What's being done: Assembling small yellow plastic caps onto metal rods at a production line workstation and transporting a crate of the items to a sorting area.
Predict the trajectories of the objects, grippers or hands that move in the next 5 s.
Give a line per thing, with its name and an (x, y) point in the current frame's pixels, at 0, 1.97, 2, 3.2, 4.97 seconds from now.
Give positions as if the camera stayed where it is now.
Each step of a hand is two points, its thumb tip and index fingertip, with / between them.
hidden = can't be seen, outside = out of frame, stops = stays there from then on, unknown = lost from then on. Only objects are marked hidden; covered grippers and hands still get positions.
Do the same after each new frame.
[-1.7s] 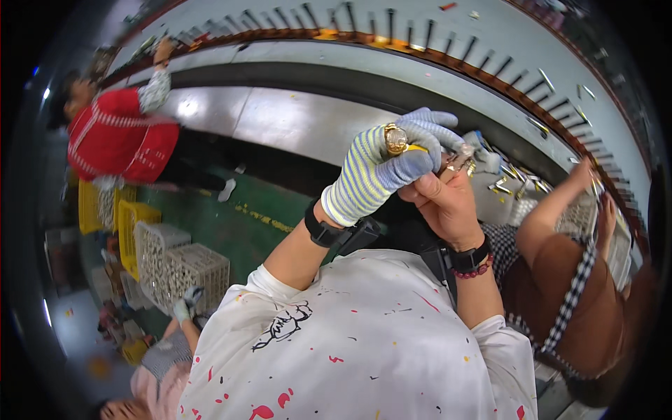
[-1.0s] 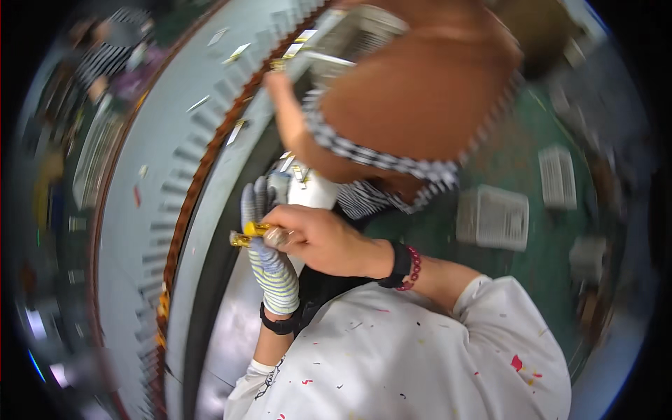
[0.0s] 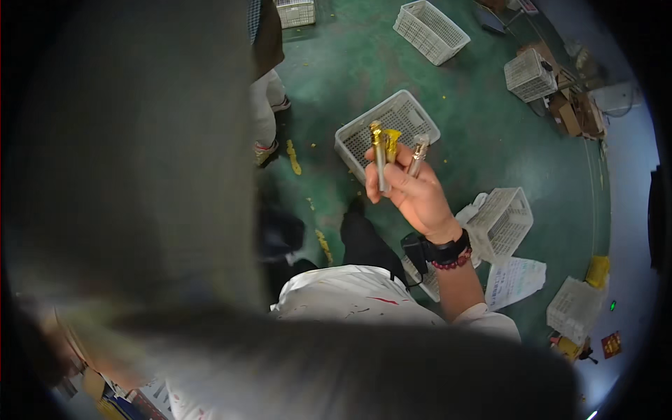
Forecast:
bunch of metal rods with yellow caps: (394, 152) outside outside outside outside
striped work glove: hidden hidden hidden outside (128, 33)
left hand: (268, 208)/(224, 145) outside outside outside outside
right hand: (391, 166)/(372, 154) outside outside outside (141, 44)/(131, 45)

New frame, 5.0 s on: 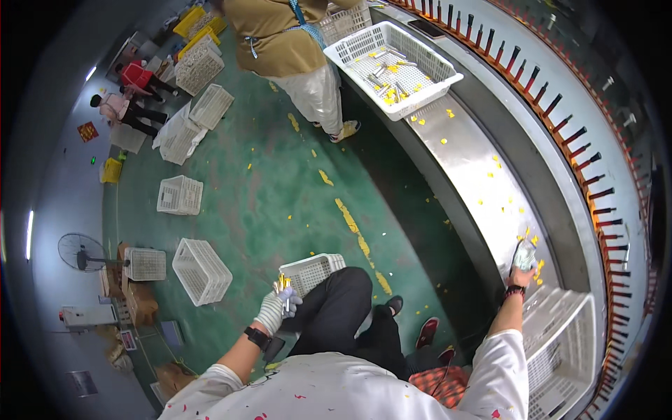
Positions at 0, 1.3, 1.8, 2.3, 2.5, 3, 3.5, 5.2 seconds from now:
shallow white plastic crate: (392, 69) (387, 91) (383, 149) (338, 192) (313, 185) (241, 149) (228, 113) (120, 160)
striped work glove: (524, 255) (420, 76) (446, 151) (374, 172) (342, 154) (242, 108) (230, 93) (112, 153)
left hand: (291, 287)/(296, 292) (367, 163)/(367, 161) (373, 218)/(376, 216) (317, 244)/(317, 246) (289, 220)/(285, 218) (248, 205)/(246, 203) (206, 198)/(207, 200) (127, 171)/(132, 174)
right hand: (512, 264)/(531, 263) (458, 140)/(464, 135) (457, 159)/(460, 161) (392, 159)/(395, 159) (365, 146)/(368, 148) (280, 115)/(282, 115) (247, 88)/(254, 90) (130, 148)/(133, 149)

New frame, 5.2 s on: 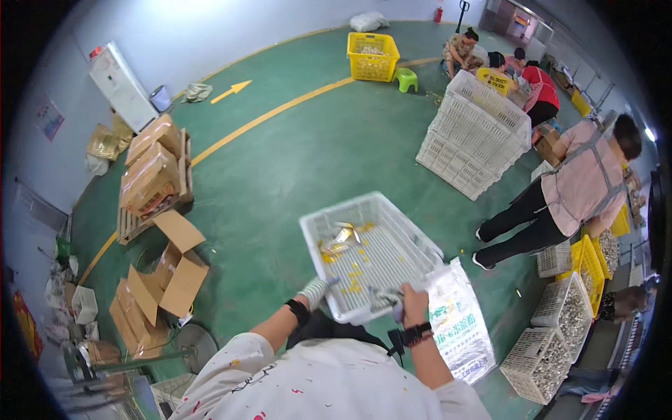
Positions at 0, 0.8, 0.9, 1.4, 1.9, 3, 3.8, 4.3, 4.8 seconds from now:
shallow white plastic crate: (368, 255) (386, 99) (387, 92) (410, 61) (436, 60) (491, 68) (485, 66) (456, 62) (451, 67)
striped work glove: (386, 300) (422, 154) (421, 142) (436, 87) (452, 76) hidden hidden hidden hidden
left hand: (338, 277)/(336, 277) (344, 118)/(346, 118) (347, 109)/(348, 108) (379, 74)/(379, 79) (402, 70)/(403, 73) (466, 83)/(464, 83) (457, 70)/(456, 73) (436, 60)/(435, 63) (447, 66)/(444, 66)
right hand: (404, 285)/(403, 286) (445, 134)/(437, 137) (436, 120)/(435, 124) (439, 78)/(438, 78) (457, 72)/(457, 73) (484, 56)/(484, 57) (488, 62)/(489, 64) (463, 71)/(462, 74) (442, 79)/(439, 83)

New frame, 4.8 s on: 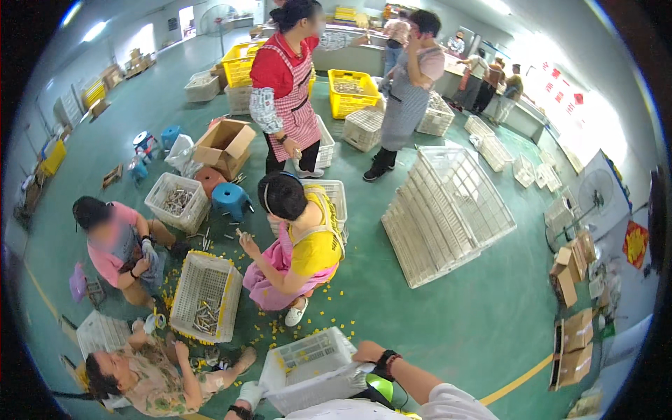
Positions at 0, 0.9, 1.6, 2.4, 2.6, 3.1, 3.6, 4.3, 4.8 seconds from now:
shallow white plastic crate: (312, 370) (435, 369) (434, 370) (452, 386) (448, 376) (430, 386) (441, 370) stops
striped work glove: hidden (402, 407) (409, 383) (415, 357) (417, 343) (390, 368) (443, 401) (524, 354) (543, 362)
left hand: (267, 387)/(267, 391) (345, 319)/(346, 322) (419, 267)/(418, 270) (494, 326)/(489, 328) (500, 335)/(496, 337) (502, 312)/(497, 312) (492, 303)/(488, 305) (526, 354)/(521, 353) (551, 353)/(548, 353)
right hand: (352, 358)/(360, 356) (417, 406)/(411, 411) (398, 402)/(395, 400) (406, 369)/(410, 366) (407, 354)/(411, 351) (387, 366)/(374, 360) (443, 407)/(443, 402) (532, 356)/(528, 355) (540, 376)/(537, 377)

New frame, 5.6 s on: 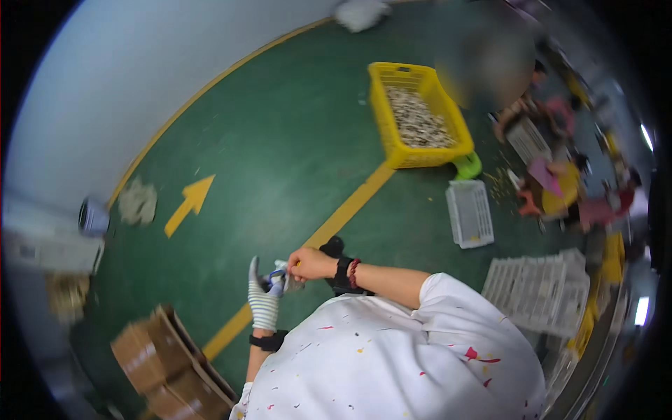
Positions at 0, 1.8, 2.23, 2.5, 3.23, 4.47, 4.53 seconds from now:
striped work glove: (277, 277) (390, 23) (389, 45) (371, 49) (339, 62) (347, 60) (343, 57)
left hand: (275, 272)/(260, 258) (386, 41)/(386, 40) (378, 37)/(379, 39) (380, 46)/(381, 48) (339, 56)/(344, 57) (333, 56)/(344, 59) (327, 52)/(334, 53)
right hand: (287, 267)/(285, 270) (389, 18)/(385, 14) (384, 49)/(384, 47) (371, 53)/(372, 52) (334, 61)/(335, 64) (337, 62)/(347, 58) (340, 61)/(350, 57)

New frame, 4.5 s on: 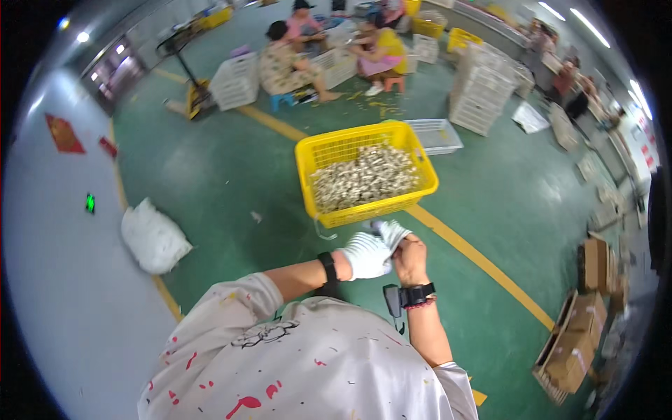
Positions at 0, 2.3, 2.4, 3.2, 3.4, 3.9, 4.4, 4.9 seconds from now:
left hand: (386, 256)/(379, 247) (266, 132)/(264, 130) (268, 134)/(268, 133) (269, 117)/(271, 117) (278, 112)/(281, 110) (275, 121)/(278, 116) (277, 135)/(275, 133) (292, 130)/(294, 133)
right hand: (394, 238)/(386, 226) (253, 150)/(257, 145) (260, 155)/(264, 148) (270, 143)/(271, 142) (269, 143)/(270, 137) (280, 132)/(295, 122) (292, 130)/(297, 134) (295, 152)/(302, 152)

